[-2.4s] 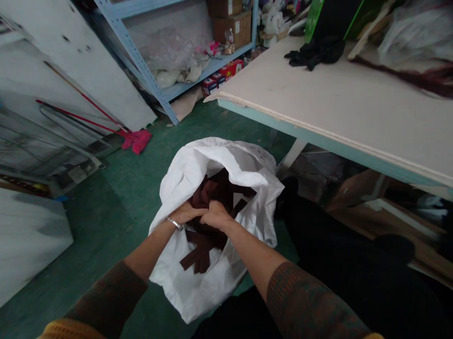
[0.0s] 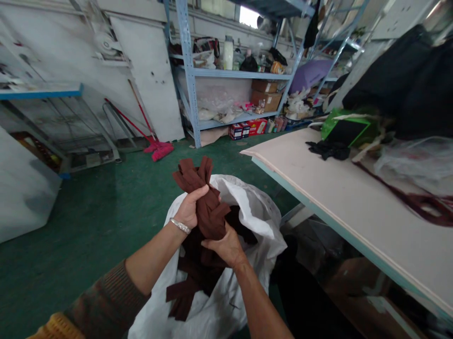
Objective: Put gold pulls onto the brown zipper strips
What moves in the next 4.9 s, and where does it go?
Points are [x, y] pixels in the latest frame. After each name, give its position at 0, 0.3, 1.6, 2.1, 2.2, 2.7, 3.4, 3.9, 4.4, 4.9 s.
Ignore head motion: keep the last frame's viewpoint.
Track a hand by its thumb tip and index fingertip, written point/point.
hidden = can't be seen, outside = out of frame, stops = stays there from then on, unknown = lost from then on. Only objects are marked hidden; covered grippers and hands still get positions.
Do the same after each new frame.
bundle of brown zipper strips: [207, 205] [205, 209] [207, 208] [201, 203] [200, 206] [188, 235] [208, 236] [210, 242] [212, 239] [205, 227]
left hand: [206, 183]/[212, 183] [203, 184]/[210, 183] [197, 175]/[199, 173] [174, 166]/[177, 164] [167, 163]/[171, 162] [162, 192]/[167, 192] [199, 203]/[201, 202] [206, 214]/[211, 213] [201, 216]/[221, 213] [212, 213]/[215, 210]
right hand: [201, 243]/[208, 218] [196, 248]/[200, 228] [211, 244]/[209, 227] [218, 239]/[220, 233] [220, 238]/[223, 231] [227, 228]/[226, 228] [222, 230]/[224, 223] [219, 247]/[216, 232] [232, 250]/[238, 226] [224, 249]/[216, 226]

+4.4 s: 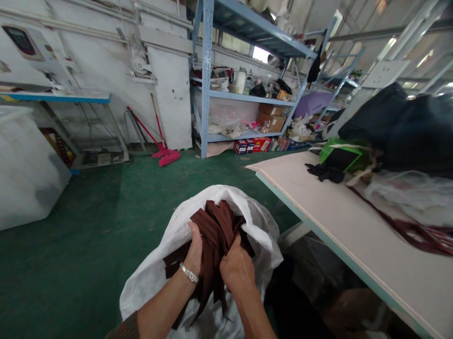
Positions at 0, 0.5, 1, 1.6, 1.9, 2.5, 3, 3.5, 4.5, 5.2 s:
bundle of brown zipper strips: [214, 243] [208, 231] [187, 214] outside outside outside outside outside outside outside
left hand: [207, 219]/[225, 220] [216, 218]/[218, 216] [185, 185]/[190, 185] [242, 312]/[277, 318] outside outside outside outside outside outside
right hand: [231, 256]/[238, 234] [224, 254]/[218, 232] [230, 243]/[226, 234] [284, 243]/[287, 216] [305, 313]/[283, 281] outside/[299, 298] outside outside/[270, 321] outside/[296, 312] unknown

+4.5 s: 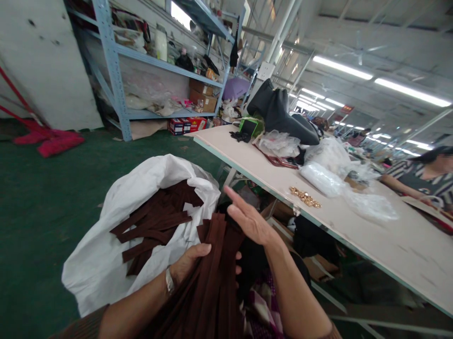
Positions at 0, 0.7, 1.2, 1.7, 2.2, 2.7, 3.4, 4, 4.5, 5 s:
bundle of brown zipper strips: [214, 278] [209, 272] [220, 264] [211, 279] [211, 279] [216, 274] [211, 277] [210, 274] [210, 274] [216, 274]
left hand: [211, 246]/[239, 256] [226, 227]/[228, 229] [230, 216]/[234, 223] [223, 232]/[231, 241] [220, 232]/[227, 239] [213, 221]/[229, 238] [215, 231]/[229, 240] [212, 236]/[221, 244] [211, 237]/[226, 243] [209, 227]/[221, 238]
right hand: [225, 209]/[221, 194] [212, 268]/[206, 242] [213, 266]/[211, 252] [209, 269]/[202, 269] [210, 292]/[218, 307] [231, 259]/[233, 280] [220, 254]/[221, 249] [221, 253]/[219, 249] [217, 256]/[217, 250] [231, 254]/[230, 248]

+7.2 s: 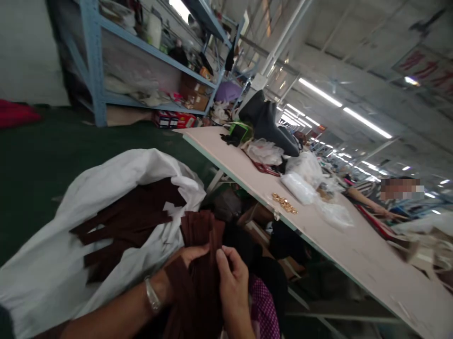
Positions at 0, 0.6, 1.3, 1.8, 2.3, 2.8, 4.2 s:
bundle of brown zipper strips: [200, 278] [203, 279] [203, 280] [200, 280] [206, 280] [198, 288] [207, 246]
left hand: [213, 243]/[220, 245] [209, 237]/[219, 247] [209, 232]/[223, 242] [211, 240]/[218, 249] [209, 237]/[219, 246] [212, 239]/[220, 245] [219, 211]/[221, 214]
right hand: [220, 250]/[214, 251] [215, 249]/[212, 250] [217, 250]/[213, 248] [215, 249]/[213, 241] [248, 245]/[243, 253] [214, 239]/[211, 240] [228, 276]/[219, 251]

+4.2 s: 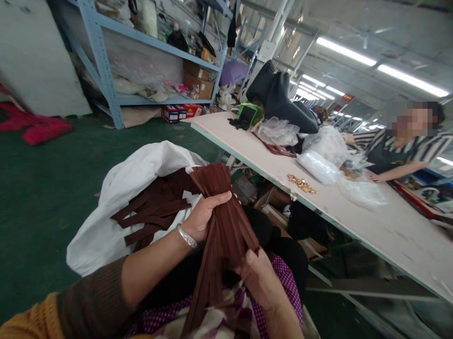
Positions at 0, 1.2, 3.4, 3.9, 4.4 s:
bundle of brown zipper strips: [224, 226] [230, 224] hidden hidden [371, 189]
left hand: [232, 193]/[235, 196] [223, 189]/[238, 199] unknown
right hand: [246, 251]/[236, 230] [247, 225]/[236, 235] unknown

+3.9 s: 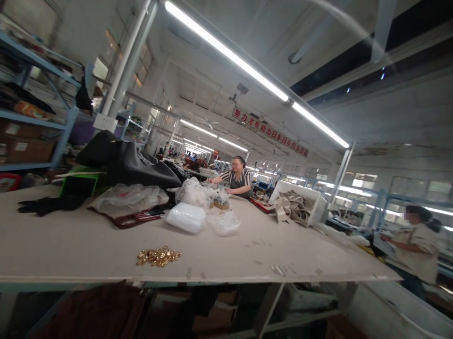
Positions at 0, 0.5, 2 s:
bundle of brown zipper strips: hidden [198, 242] [207, 226]

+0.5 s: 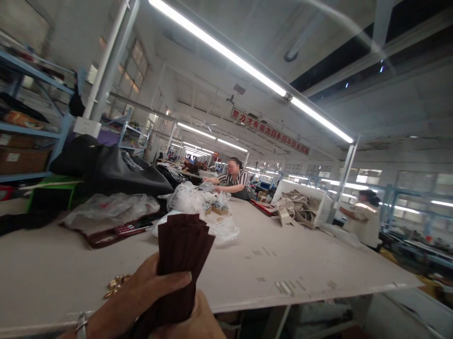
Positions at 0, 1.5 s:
bundle of brown zipper strips: [178, 268] [196, 241]
left hand: [190, 275]/[190, 260] [208, 239]/[208, 231]
right hand: [150, 328]/[154, 305] [186, 268]/[185, 252]

